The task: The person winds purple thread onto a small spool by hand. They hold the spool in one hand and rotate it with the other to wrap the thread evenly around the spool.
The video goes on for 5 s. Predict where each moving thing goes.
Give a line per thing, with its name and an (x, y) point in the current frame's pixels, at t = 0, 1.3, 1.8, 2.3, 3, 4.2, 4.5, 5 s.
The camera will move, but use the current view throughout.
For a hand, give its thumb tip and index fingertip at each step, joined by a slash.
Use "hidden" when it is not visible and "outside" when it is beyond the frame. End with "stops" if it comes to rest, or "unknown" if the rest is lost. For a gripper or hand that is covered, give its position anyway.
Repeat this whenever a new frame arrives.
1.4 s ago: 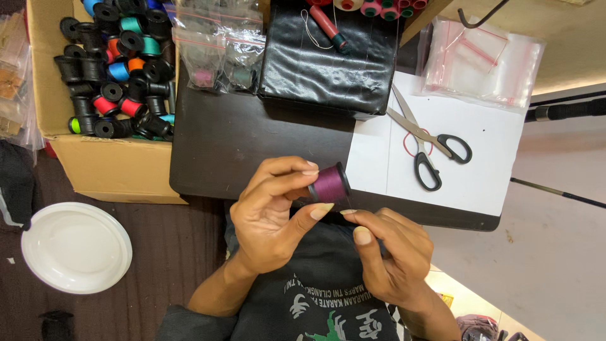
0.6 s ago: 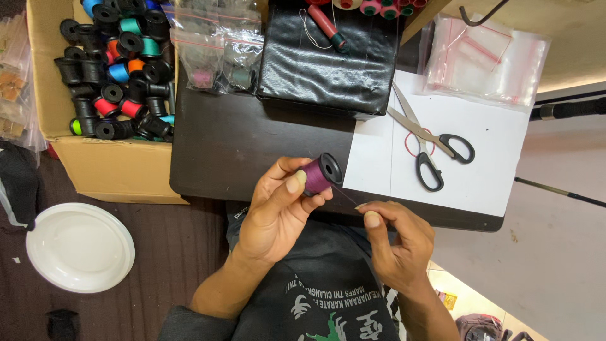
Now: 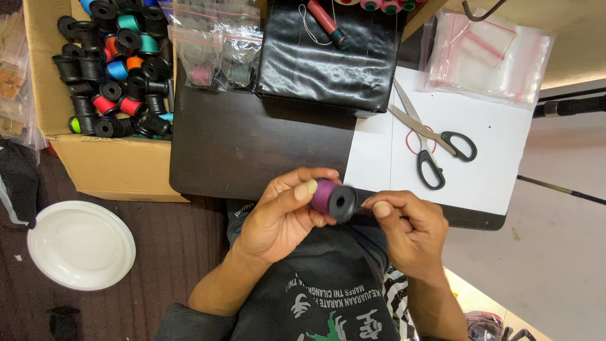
black spool of purple thread: (332, 199) (321, 184) (325, 179) (334, 211) (343, 198) (356, 195) (362, 196) (341, 167)
left hand: (310, 188)/(333, 176) (314, 207)/(302, 178) (301, 182)/(310, 169) (313, 193)/(340, 181) (335, 208)/(336, 181) (352, 219)/(345, 183) (359, 221)/(353, 177) (338, 190)/(326, 161)
right hand: (379, 203)/(370, 206) (359, 227)/(348, 210) (371, 212)/(361, 209) (369, 201)/(362, 208) (373, 211)/(367, 213) (374, 203)/(366, 180) (377, 202)/(366, 177) (363, 212)/(355, 204)

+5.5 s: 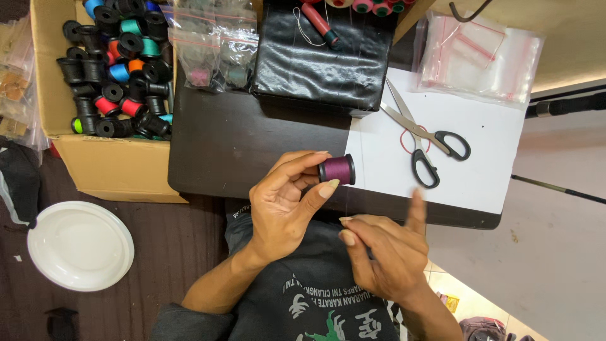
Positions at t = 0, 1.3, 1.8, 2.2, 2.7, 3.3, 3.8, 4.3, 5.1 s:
black spool of purple thread: (337, 170) (348, 208) (341, 191) (337, 184) (337, 219) (344, 212) (339, 198) (337, 193) (341, 209)
left hand: (332, 188)/(325, 157) (336, 219)/(345, 191) (330, 203)/(331, 177) (328, 200)/(326, 170) (319, 230)/(331, 201) (329, 220)/(340, 201) (322, 206)/(329, 193) (325, 209)/(326, 188) (325, 217)/(334, 185)
right hand: (348, 231)/(346, 228) (378, 217)/(399, 216) (354, 235)/(346, 224) (350, 226)/(336, 204) (351, 204)/(350, 210) (366, 210)/(376, 219) (357, 232)/(350, 225) (350, 226)/(345, 213) (354, 217)/(352, 221)

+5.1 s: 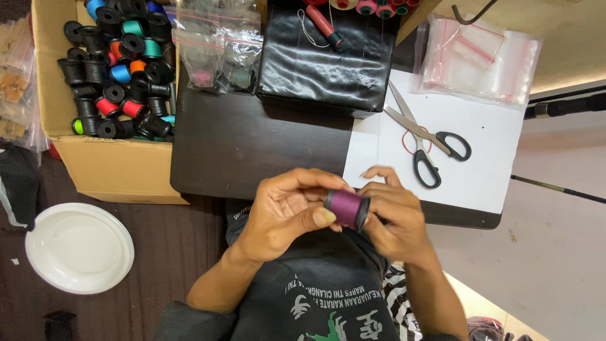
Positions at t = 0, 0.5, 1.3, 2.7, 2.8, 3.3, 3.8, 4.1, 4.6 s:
black spool of purple thread: (347, 208) (354, 221) (348, 198) (347, 230) (348, 222) (348, 206) (348, 206) (346, 203) (337, 193)
left hand: (331, 216)/(339, 185) (334, 220)/(353, 207) (332, 207)/(341, 190) (322, 229)/(343, 216) (328, 222)/(344, 210) (327, 212)/(342, 202) (331, 215)/(341, 205) (328, 218)/(336, 202) (326, 213)/(322, 183)
right hand: (359, 217)/(356, 221) (386, 177)/(397, 188) (361, 236)/(354, 231) (384, 181)/(381, 197) (395, 190)/(390, 206) (369, 233)/(362, 230) (366, 236)/(357, 231) (356, 234)/(351, 233) (351, 217)/(339, 222)

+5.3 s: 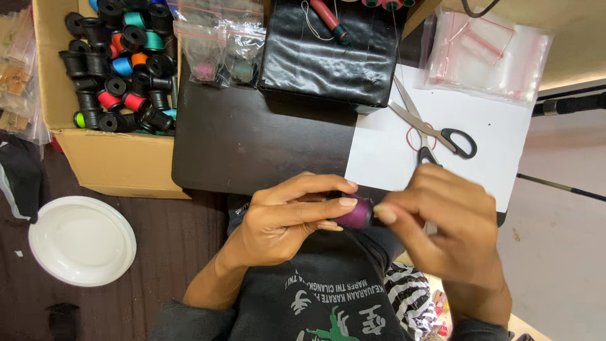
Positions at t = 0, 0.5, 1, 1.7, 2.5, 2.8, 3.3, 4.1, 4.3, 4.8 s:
black spool of purple thread: (353, 212) (351, 202) (351, 200) (352, 202) (348, 193) (348, 188) (341, 177) (339, 175) (344, 191) (359, 224)
left hand: (334, 212)/(348, 203) (334, 213)/(344, 201) (334, 207)/(341, 201) (336, 213)/(343, 205) (330, 206)/(337, 190) (338, 208)/(335, 180) (334, 194)/(326, 166) (329, 186)/(325, 162) (332, 196)/(333, 169) (347, 230)/(355, 199)
right hand: (376, 203)/(384, 215) (369, 230)/(362, 229) (368, 233)/(360, 229) (364, 236)/(357, 232) (359, 226)/(353, 211) (358, 222)/(358, 208) (353, 213)/(348, 216) (352, 220)/(341, 207) (353, 214)/(333, 217) (373, 165)/(373, 187)

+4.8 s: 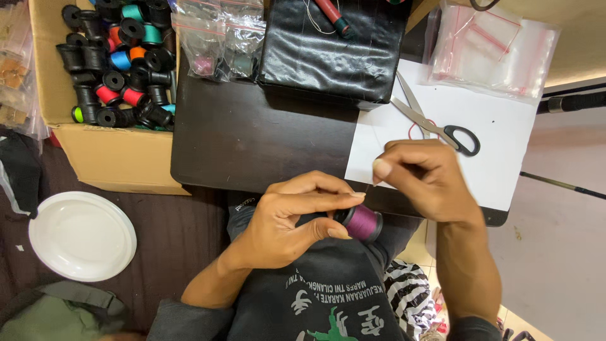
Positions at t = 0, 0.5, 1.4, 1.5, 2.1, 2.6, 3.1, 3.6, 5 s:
black spool of purple thread: (362, 223) (356, 192) (352, 194) (351, 195) (361, 222) (355, 194) (354, 193) (351, 186) (353, 191)
left hand: (349, 228)/(357, 197) (343, 203)/(346, 172) (338, 206)/(340, 173) (337, 206)/(339, 174) (344, 223)/(361, 198) (340, 208)/(347, 178) (341, 208)/(344, 178) (338, 197)/(338, 168) (341, 202)/(347, 172)
right hand: (376, 163)/(376, 185) (369, 224)/(366, 223) (347, 224)/(338, 217) (348, 220)/(336, 213) (382, 167)/(387, 185) (364, 223)/(357, 218) (355, 222)/(351, 218) (354, 217)/(347, 206) (364, 213)/(362, 209)

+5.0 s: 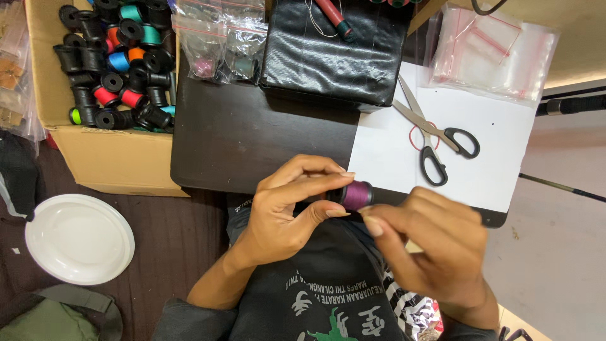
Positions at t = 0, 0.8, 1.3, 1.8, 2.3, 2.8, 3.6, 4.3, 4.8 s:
black spool of purple thread: (355, 196) (351, 191) (349, 183) (348, 185) (344, 176) (345, 174) (346, 211) (350, 190) (344, 181)
left hand: (343, 207)/(349, 177) (340, 205)/(339, 174) (343, 202)/(333, 178) (338, 202)/(328, 175) (328, 184)/(328, 168) (323, 169)/(332, 172) (332, 195)/(350, 177) (344, 193)/(345, 167) (337, 187)/(332, 160)
right hand: (367, 219)/(364, 214) (356, 217)/(350, 217) (362, 225)/(351, 217) (359, 214)/(351, 209) (364, 201)/(364, 193) (368, 196)/(366, 192) (376, 182)/(374, 189) (369, 208)/(370, 207) (358, 220)/(350, 214)

